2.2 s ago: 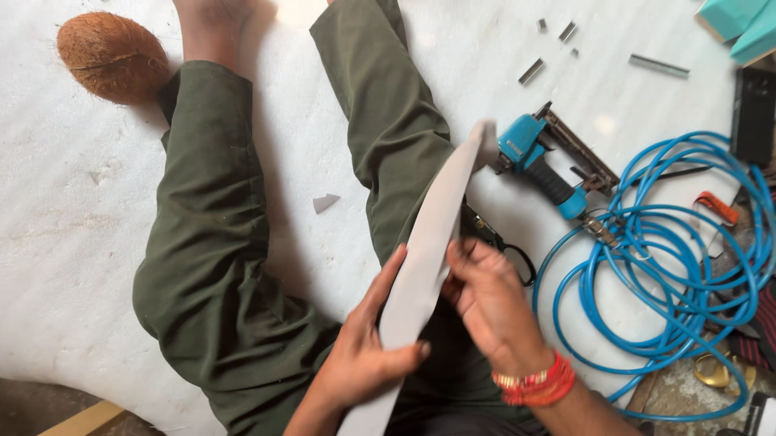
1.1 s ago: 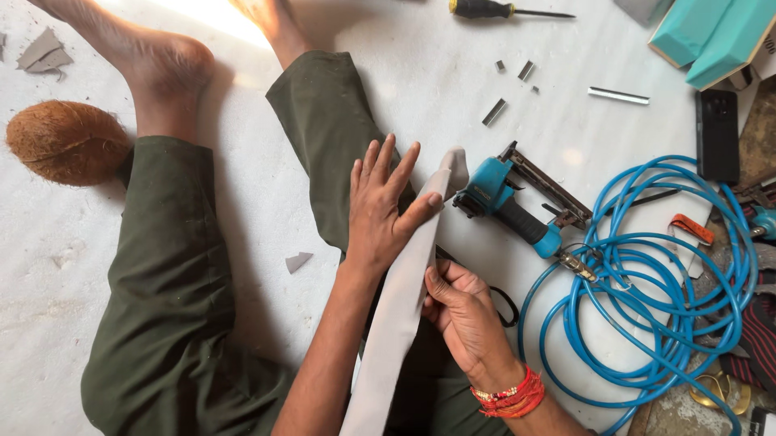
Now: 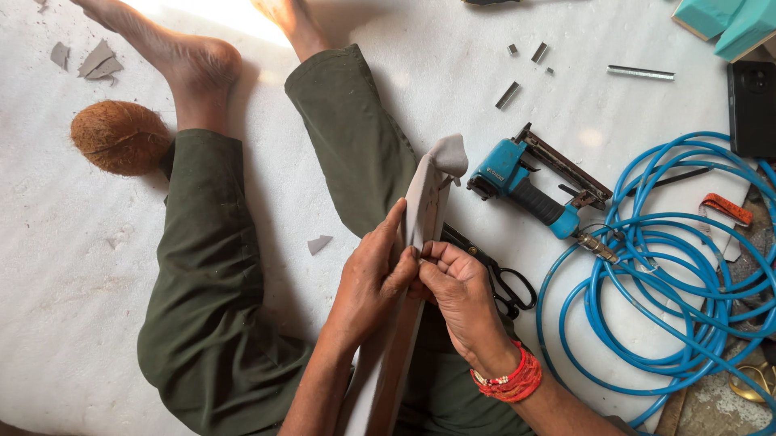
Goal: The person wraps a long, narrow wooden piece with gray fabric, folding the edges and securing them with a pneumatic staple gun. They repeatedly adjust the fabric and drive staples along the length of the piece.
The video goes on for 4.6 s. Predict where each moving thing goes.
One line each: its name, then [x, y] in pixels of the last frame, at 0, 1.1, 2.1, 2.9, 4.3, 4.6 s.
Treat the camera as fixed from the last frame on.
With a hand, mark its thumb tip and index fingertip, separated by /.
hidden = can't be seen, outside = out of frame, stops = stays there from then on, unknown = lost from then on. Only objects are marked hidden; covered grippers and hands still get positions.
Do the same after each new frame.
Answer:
long wooden piece wrapped in gray fabric: [398, 309] [383, 317] [382, 315] [395, 335] [393, 340] [385, 334]
blue pneumatic staple gun: [533, 184] [532, 175] [525, 229] [519, 219] stops
left hand: [414, 254]/[400, 202] [387, 259]/[381, 210] [390, 271]/[386, 213] [427, 309]/[405, 225] [436, 327]/[414, 229] [420, 345]/[368, 238]
right hand: [420, 261]/[409, 254] [514, 205]/[531, 145] [515, 269]/[538, 216] [421, 272]/[417, 272] [420, 277]/[419, 291] [429, 275]/[423, 283]

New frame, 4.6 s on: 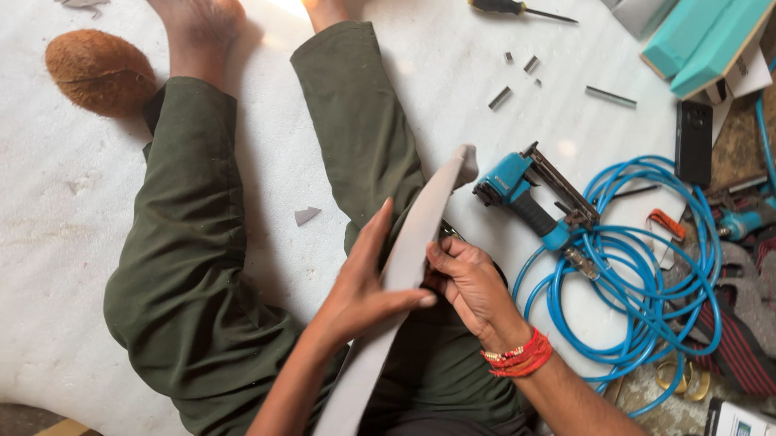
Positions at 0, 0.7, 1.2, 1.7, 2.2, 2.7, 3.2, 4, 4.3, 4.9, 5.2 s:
long wooden piece wrapped in gray fabric: [392, 297] [369, 251] [378, 247] [359, 259] [344, 282] [345, 321] [320, 298] [309, 247] [303, 242] [303, 255] [304, 258]
left hand: [433, 305]/[384, 199] [390, 231]/[359, 171] [378, 93]/[359, 73] [383, 150]/[373, 122] [367, 190]/[356, 151] [363, 214]/[338, 147] [305, 209]/[277, 154] [289, 208]/[274, 158] [286, 215]/[271, 168] [278, 186]/[253, 149] [275, 108]/[253, 87]
right hand: [437, 244]/[428, 251] [399, 124]/[381, 132] [405, 157]/[387, 161] [382, 190]/[375, 203] [364, 207]/[357, 220] [366, 248]/[358, 257] [306, 219]/[308, 234] [305, 209]/[301, 215] [305, 198]/[292, 200] [302, 207]/[304, 218] [303, 204]/[304, 215]

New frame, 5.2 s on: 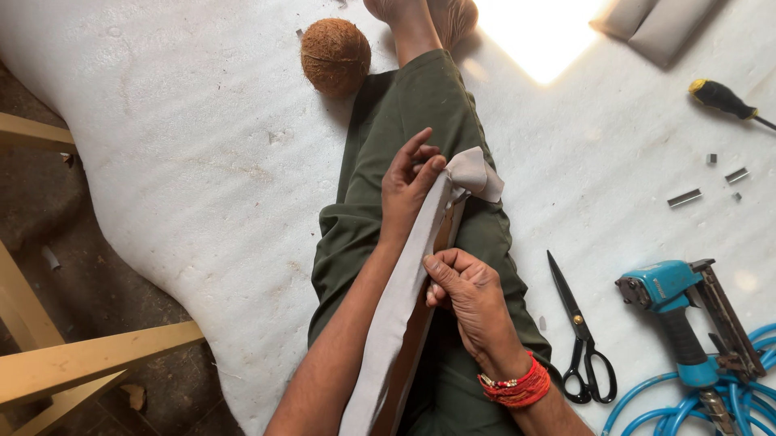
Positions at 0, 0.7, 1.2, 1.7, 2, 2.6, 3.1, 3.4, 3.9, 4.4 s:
long wooden piece wrapped in gray fabric: [409, 303] [397, 313] [414, 352] [426, 349] [432, 352] [438, 350] [440, 348] [440, 351] [440, 348] [456, 327]
blue pneumatic staple gun: [685, 317] [685, 317] [660, 303] [660, 322] [546, 338] [566, 337] [562, 329] [570, 328] [679, 277] [659, 276]
left hand: [441, 159]/[428, 129] [402, 260]/[401, 209] [428, 305]/[430, 240] [440, 310]/[447, 237] [444, 316]/[454, 239] [444, 321]/[456, 243] [445, 322]/[459, 243] [447, 321]/[459, 242] [416, 422]/[418, 293] [410, 404]/[436, 315]
right hand: [430, 259]/[425, 266] [412, 264]/[406, 265] [617, 331]/[679, 294] [633, 371]/[642, 342] [537, 389]/[547, 351] [558, 381]/[570, 345] [557, 379]/[560, 341] [574, 379]/[578, 343] [652, 297]/[699, 253] [494, 336]/[471, 323]

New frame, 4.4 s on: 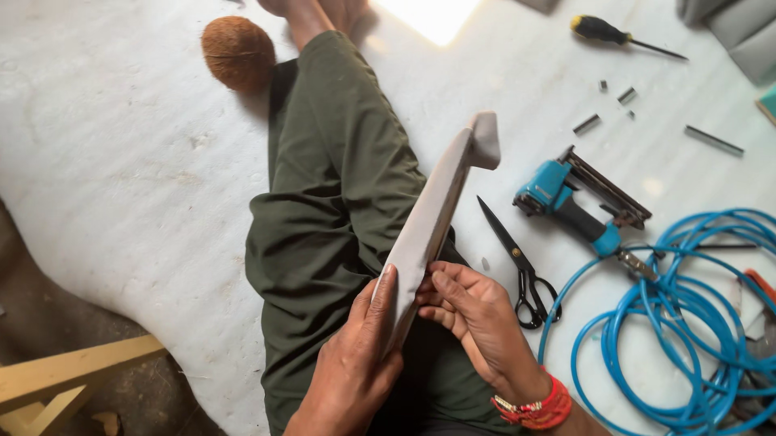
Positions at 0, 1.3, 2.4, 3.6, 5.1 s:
long wooden piece wrapped in gray fabric: [410, 276] [402, 296] [398, 289] [404, 278] [404, 285]
left hand: [384, 353]/[388, 267] [433, 216]/[403, 162] [417, 285]/[406, 220] [435, 180]/[401, 120] [404, 269]/[400, 212]
right hand: [443, 275]/[424, 272] [430, 271]/[426, 281] [426, 269]/[418, 272] [428, 266]/[417, 270] [414, 285]/[410, 265]

